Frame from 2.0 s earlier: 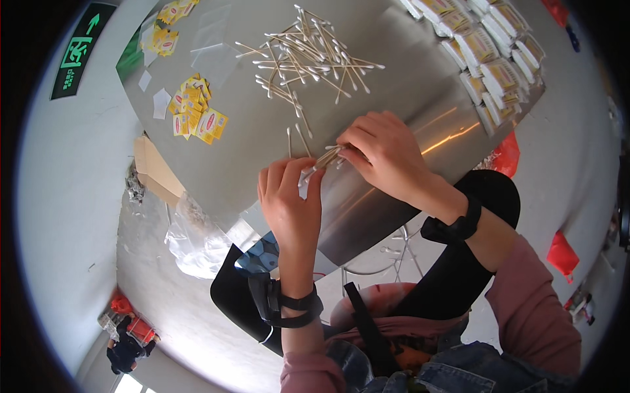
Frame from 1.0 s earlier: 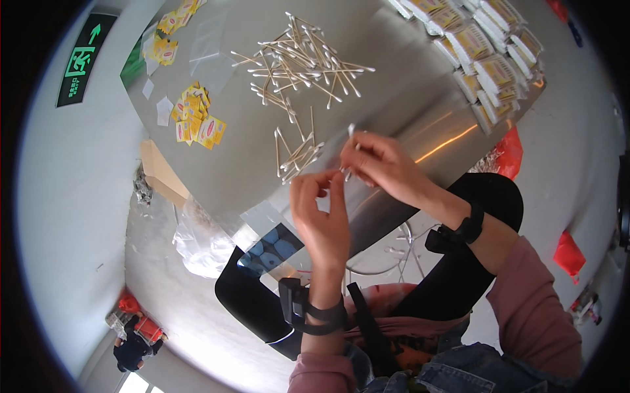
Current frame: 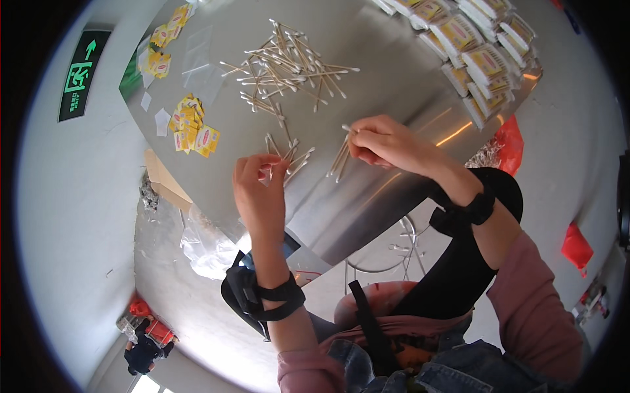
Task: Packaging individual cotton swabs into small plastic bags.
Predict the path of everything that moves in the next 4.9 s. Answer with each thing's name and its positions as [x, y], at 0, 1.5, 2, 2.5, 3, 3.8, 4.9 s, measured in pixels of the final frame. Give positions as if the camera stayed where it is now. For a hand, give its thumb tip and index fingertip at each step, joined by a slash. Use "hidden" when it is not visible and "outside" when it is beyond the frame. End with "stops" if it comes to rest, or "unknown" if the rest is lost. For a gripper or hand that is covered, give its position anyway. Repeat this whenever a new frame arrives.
few cotton swabs: [348, 135] [376, 121] [374, 126] [365, 123] [347, 208] [341, 162] hidden
left hand: [284, 164]/[276, 161] [269, 170]/[262, 170] [292, 177]/[287, 179] [301, 176]/[286, 175] [268, 176]/[274, 179] [332, 216]/[322, 194] [277, 162]/[272, 151]
right hand: [351, 141]/[359, 159] [363, 95]/[361, 121] [357, 99]/[358, 126] [352, 104]/[352, 130] [346, 214]/[348, 215] [323, 175]/[330, 187] [519, 134]/[521, 123]

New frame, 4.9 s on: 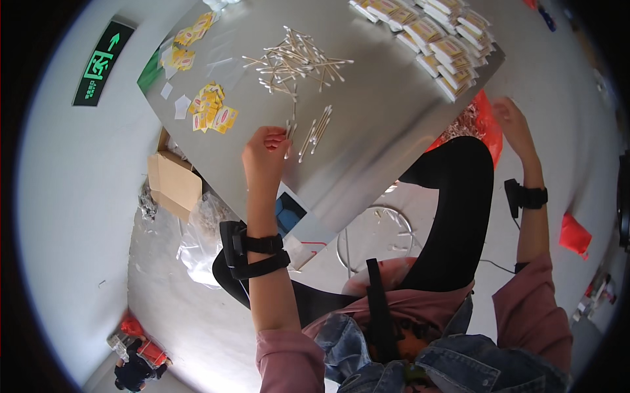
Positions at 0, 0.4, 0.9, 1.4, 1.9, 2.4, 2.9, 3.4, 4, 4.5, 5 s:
small bunch of cotton swabs: [316, 131] [316, 131] [316, 131] [321, 122] [306, 141] [335, 103] [342, 111] [350, 97] [346, 95] [327, 133] [328, 125]
left hand: [286, 141]/[281, 132] [291, 133]/[286, 123] [297, 135]/[288, 125] [328, 129]/[322, 119] [275, 169]/[262, 156] [302, 149]/[289, 133] [359, 159]/[351, 158] [320, 146]/[281, 114] [402, 248]/[409, 233] [274, 79]/[256, 80] [292, 133]/[287, 138]
right hand: [493, 109]/[493, 101] [313, 161]/[310, 159] [412, 106]/[405, 101] [411, 89]/[396, 68] [331, 145]/[316, 126] [354, 111]/[352, 106] [359, 122]/[354, 112] [362, 108]/[361, 102] [358, 104]/[358, 100] [343, 137]/[336, 139] [343, 141]/[335, 138]

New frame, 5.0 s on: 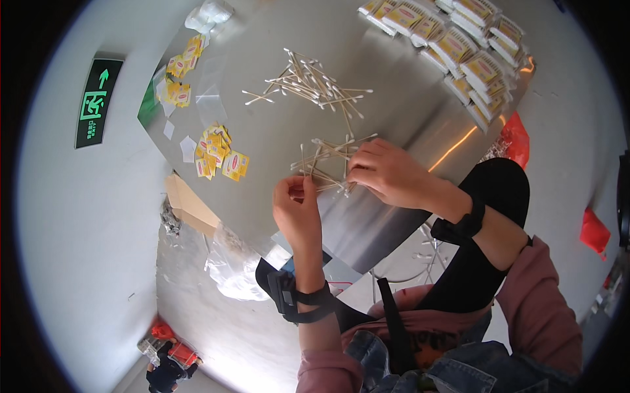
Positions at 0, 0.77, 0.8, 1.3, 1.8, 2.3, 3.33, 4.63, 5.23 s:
small bunch of cotton swabs: [348, 177] [367, 181] [367, 181] [367, 181] [367, 181] [367, 181] [345, 200] [349, 192] [340, 198]
single cotton swab: hidden hidden hidden [336, 160] [395, 212] hidden hidden hidden hidden
left hand: [309, 176]/[304, 180] [303, 150]/[298, 150] [297, 150]/[293, 150] [315, 164]/[314, 155] [372, 202]/[367, 184] [343, 196]/[340, 185] [318, 169]/[311, 162] [344, 192]/[329, 173] [364, 210]/[307, 194]
right hand: [364, 184]/[355, 183] [363, 131]/[361, 129] [364, 130]/[362, 128] [351, 137]/[339, 141] [401, 231]/[400, 229] [533, 155]/[534, 142] [363, 188]/[362, 185] [369, 188]/[355, 170] [364, 193]/[362, 190]

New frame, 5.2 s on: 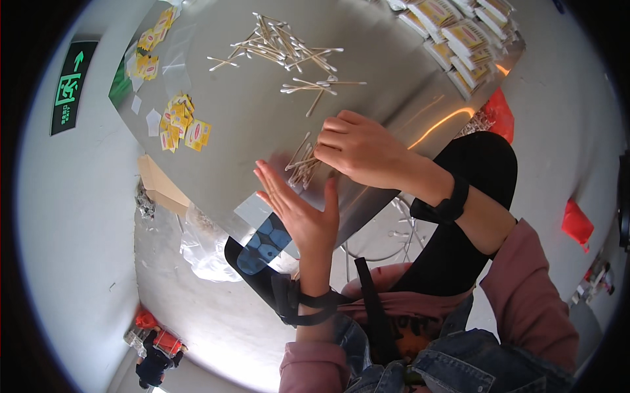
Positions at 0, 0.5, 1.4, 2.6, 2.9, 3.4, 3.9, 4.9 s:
small bunch of cotton swabs: [304, 165] [309, 159] [315, 155] [312, 161] [319, 152] [311, 149] [304, 161] [319, 163]
left hand: [332, 180]/[269, 162] [313, 213]/[256, 199] [308, 162]/[300, 158] [309, 188]/[278, 176] [361, 152]/[299, 138] [360, 161]/[298, 138] [257, 191]/[240, 165] [308, 164]/[303, 164]
right hand: [331, 161]/[329, 157] [343, 173]/[339, 173] [358, 174]/[359, 173] [346, 165]/[344, 164] [356, 125]/[347, 117] [341, 132]/[334, 124] [317, 124]/[302, 107] [341, 109]/[322, 97]

